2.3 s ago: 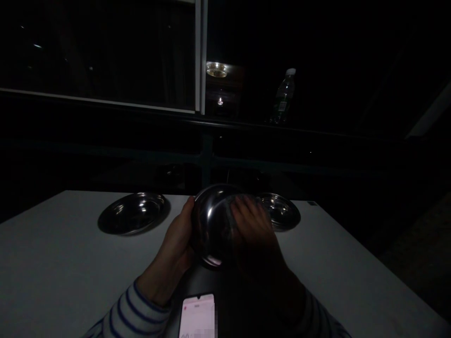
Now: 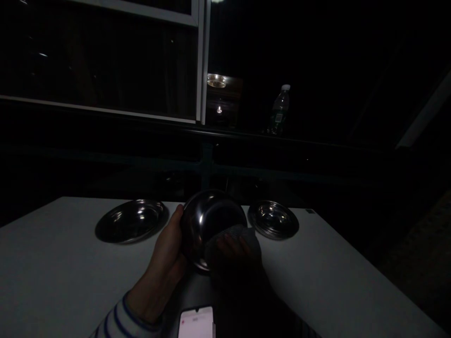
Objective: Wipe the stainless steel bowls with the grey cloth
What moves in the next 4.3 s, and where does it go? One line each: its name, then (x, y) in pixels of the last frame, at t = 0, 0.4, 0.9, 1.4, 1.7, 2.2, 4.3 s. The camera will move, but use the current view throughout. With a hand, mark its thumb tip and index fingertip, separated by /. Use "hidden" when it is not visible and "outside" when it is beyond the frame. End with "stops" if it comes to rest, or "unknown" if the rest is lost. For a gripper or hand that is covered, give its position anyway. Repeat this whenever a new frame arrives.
round stainless steel bowl: (213, 230) (219, 232) (224, 241) (229, 244) (226, 248) (229, 249) (219, 246)
grey cloth: (236, 239) (238, 238) (241, 223) (247, 223) (234, 227) (237, 226) (224, 234)
left hand: (191, 211)/(200, 212) (195, 213)/(204, 216) (206, 216)/(214, 225) (211, 217)/(219, 231) (203, 217)/(218, 237) (203, 216)/(219, 237) (207, 216)/(214, 232)
right hand: (214, 269)/(208, 250) (213, 273)/(205, 253) (237, 223)/(232, 203) (248, 223)/(242, 206) (217, 249)/(210, 231) (221, 250)/(212, 231) (224, 226)/(214, 210)

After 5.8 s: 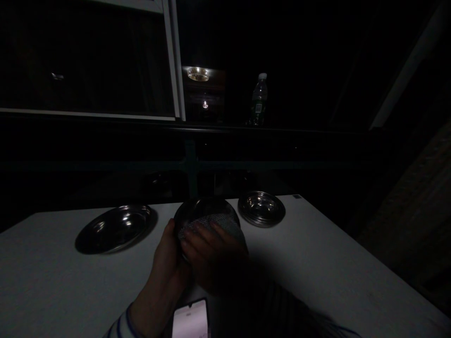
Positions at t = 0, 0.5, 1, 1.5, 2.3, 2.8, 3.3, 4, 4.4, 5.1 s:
round stainless steel bowl: (207, 233) (212, 238) (209, 240) (212, 242) (214, 244) (214, 245) (213, 252) (210, 232) (215, 230) (217, 239)
grey cloth: (215, 228) (216, 228) (226, 239) (226, 224) (221, 224) (219, 227) (220, 228) (232, 247) (229, 241) (222, 225)
left hand: (182, 223)/(189, 220) (190, 221)/(198, 222) (188, 222)/(196, 223) (194, 223)/(201, 224) (194, 221)/(204, 224) (189, 220)/(200, 236) (189, 220)/(204, 235) (183, 220)/(188, 217) (184, 219)/(193, 216) (192, 219)/(199, 235)
right hand: (195, 264)/(184, 243) (201, 251)/(193, 228) (215, 250)/(208, 230) (222, 234)/(217, 211) (211, 243)/(202, 223) (196, 268)/(187, 247) (218, 229)/(208, 215) (209, 284)/(200, 271) unknown

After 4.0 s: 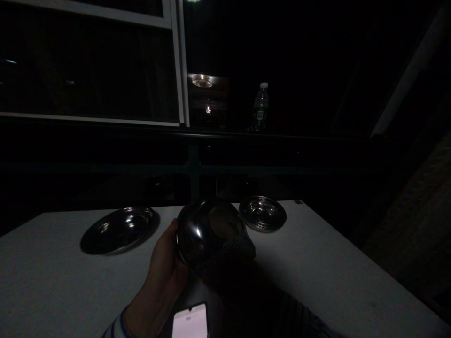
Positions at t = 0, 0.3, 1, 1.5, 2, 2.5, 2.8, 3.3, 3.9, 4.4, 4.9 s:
round stainless steel bowl: (211, 236) (216, 234) (219, 242) (213, 236) (215, 236) (218, 247) (213, 237) (203, 228) (217, 233) (217, 247) (220, 248)
grey cloth: (233, 252) (230, 245) (224, 228) (220, 235) (220, 234) (218, 225) (232, 221) (259, 239) (279, 239) (281, 238) (277, 241)
left hand: (185, 223)/(190, 220) (186, 222)/(195, 219) (194, 222)/(201, 238) (190, 222)/(200, 224) (188, 223)/(198, 222) (196, 225)/(204, 223) (190, 222)/(197, 221) (178, 217)/(185, 214) (207, 224)/(207, 244) (228, 267)/(222, 271) (235, 274)/(232, 263)

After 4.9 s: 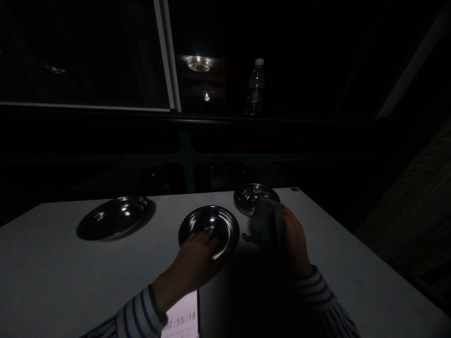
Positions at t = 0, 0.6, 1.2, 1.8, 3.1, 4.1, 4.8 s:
round stainless steel bowl: (209, 233) (204, 241) stops
grey cloth: (265, 225) (229, 217) (216, 212) (229, 206) (206, 215) (219, 226) (218, 207)
left hand: (224, 256)/(223, 247) (224, 208)/(231, 201) (199, 197)/(196, 193) (214, 233)/(214, 189) (178, 184)/(176, 185) (210, 207)/(218, 208) (174, 191)/(172, 187)
right hand: (282, 208)/(269, 207) (234, 201)/(224, 188) (229, 199)/(228, 192) (246, 184)/(244, 180) (227, 205)/(224, 207) (230, 212)/(221, 208) (265, 187)/(262, 182)

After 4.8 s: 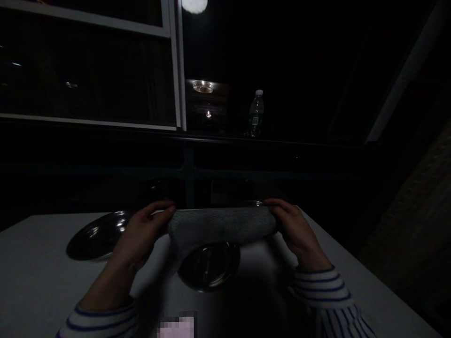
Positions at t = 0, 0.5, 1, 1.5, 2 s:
grey cloth: (221, 226) (223, 226) (225, 235) (217, 240) (223, 250)
left hand: (178, 209)/(175, 203) (183, 213)/(183, 220) (207, 217)/(205, 226) (209, 223)/(213, 216) (202, 217)/(202, 216)
right hand: (268, 207)/(264, 202) (267, 209)/(264, 210) (245, 212)/(244, 209) (237, 221)/(234, 204) (234, 221)/(230, 218)

